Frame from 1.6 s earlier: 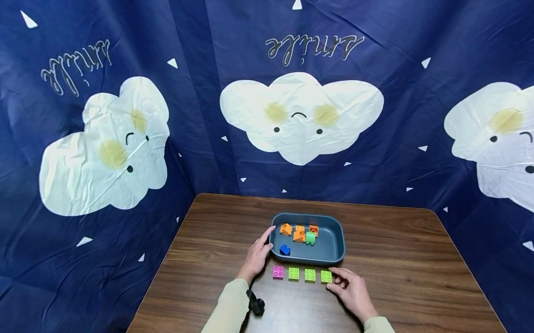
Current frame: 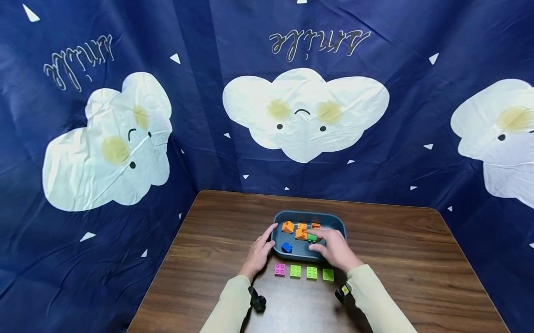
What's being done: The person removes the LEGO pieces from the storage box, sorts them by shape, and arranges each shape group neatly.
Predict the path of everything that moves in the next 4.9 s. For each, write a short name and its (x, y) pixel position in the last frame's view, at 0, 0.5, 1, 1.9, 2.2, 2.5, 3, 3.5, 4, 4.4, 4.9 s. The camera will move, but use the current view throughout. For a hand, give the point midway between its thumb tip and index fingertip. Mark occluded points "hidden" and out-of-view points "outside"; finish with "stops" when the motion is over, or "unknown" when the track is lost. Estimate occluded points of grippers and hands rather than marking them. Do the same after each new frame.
blue square LEGO brick: (287, 247) (287, 247) (287, 247) (287, 243) (292, 241) (298, 240) (309, 238) (320, 240) (331, 251) (337, 261) (343, 272)
right hand: (301, 241) (285, 245) (278, 249) (277, 244) (281, 239) (287, 239) (298, 239) (310, 239) (323, 253) (331, 261) (339, 274)

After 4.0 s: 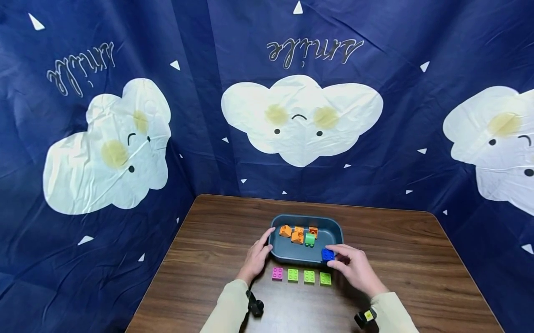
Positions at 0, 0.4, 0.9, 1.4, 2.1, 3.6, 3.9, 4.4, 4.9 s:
blue square LEGO brick: (328, 254) (334, 265) (340, 275) (343, 278) stops
right hand: (320, 256) (328, 264) (336, 278) (338, 282) (337, 284) (338, 283) stops

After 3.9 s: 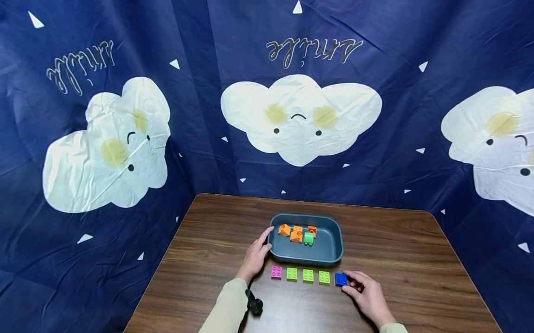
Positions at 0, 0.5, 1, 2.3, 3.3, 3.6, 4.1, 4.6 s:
right hand: (337, 281) (337, 282) (340, 279) (304, 240) (297, 245) (297, 244) (299, 238) (302, 237)

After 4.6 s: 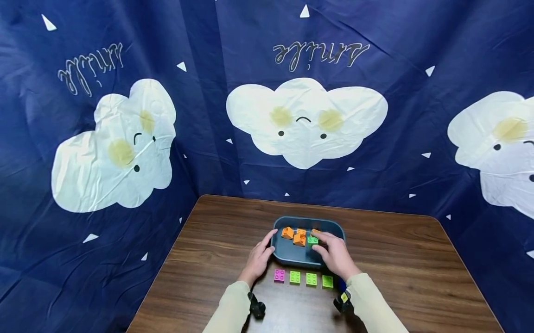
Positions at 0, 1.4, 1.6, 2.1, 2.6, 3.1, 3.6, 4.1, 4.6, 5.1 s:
dark green square LEGO brick: (313, 241) (286, 286) (283, 291) (279, 293) stops
right hand: (305, 240) (280, 288) (276, 292) (274, 295) (273, 295) (272, 295) (272, 294) (273, 294) stops

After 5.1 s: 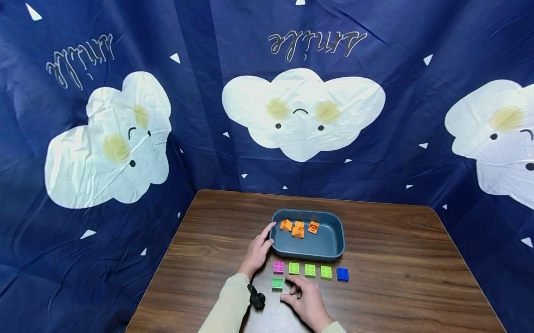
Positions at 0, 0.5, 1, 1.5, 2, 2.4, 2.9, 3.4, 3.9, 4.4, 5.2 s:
right hand: (275, 289) (288, 277) (302, 237) (291, 232) (289, 231) (289, 234) (290, 238) (293, 237) (295, 236) (295, 235) (300, 235)

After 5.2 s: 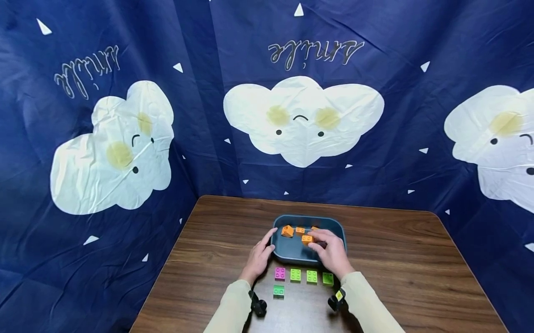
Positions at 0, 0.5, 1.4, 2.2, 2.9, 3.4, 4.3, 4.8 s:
orange LEGO brick: (307, 240) (308, 246) (308, 259) (298, 286) (296, 291) stops
right hand: (301, 240) (302, 248) (302, 262) (291, 289) (289, 293) stops

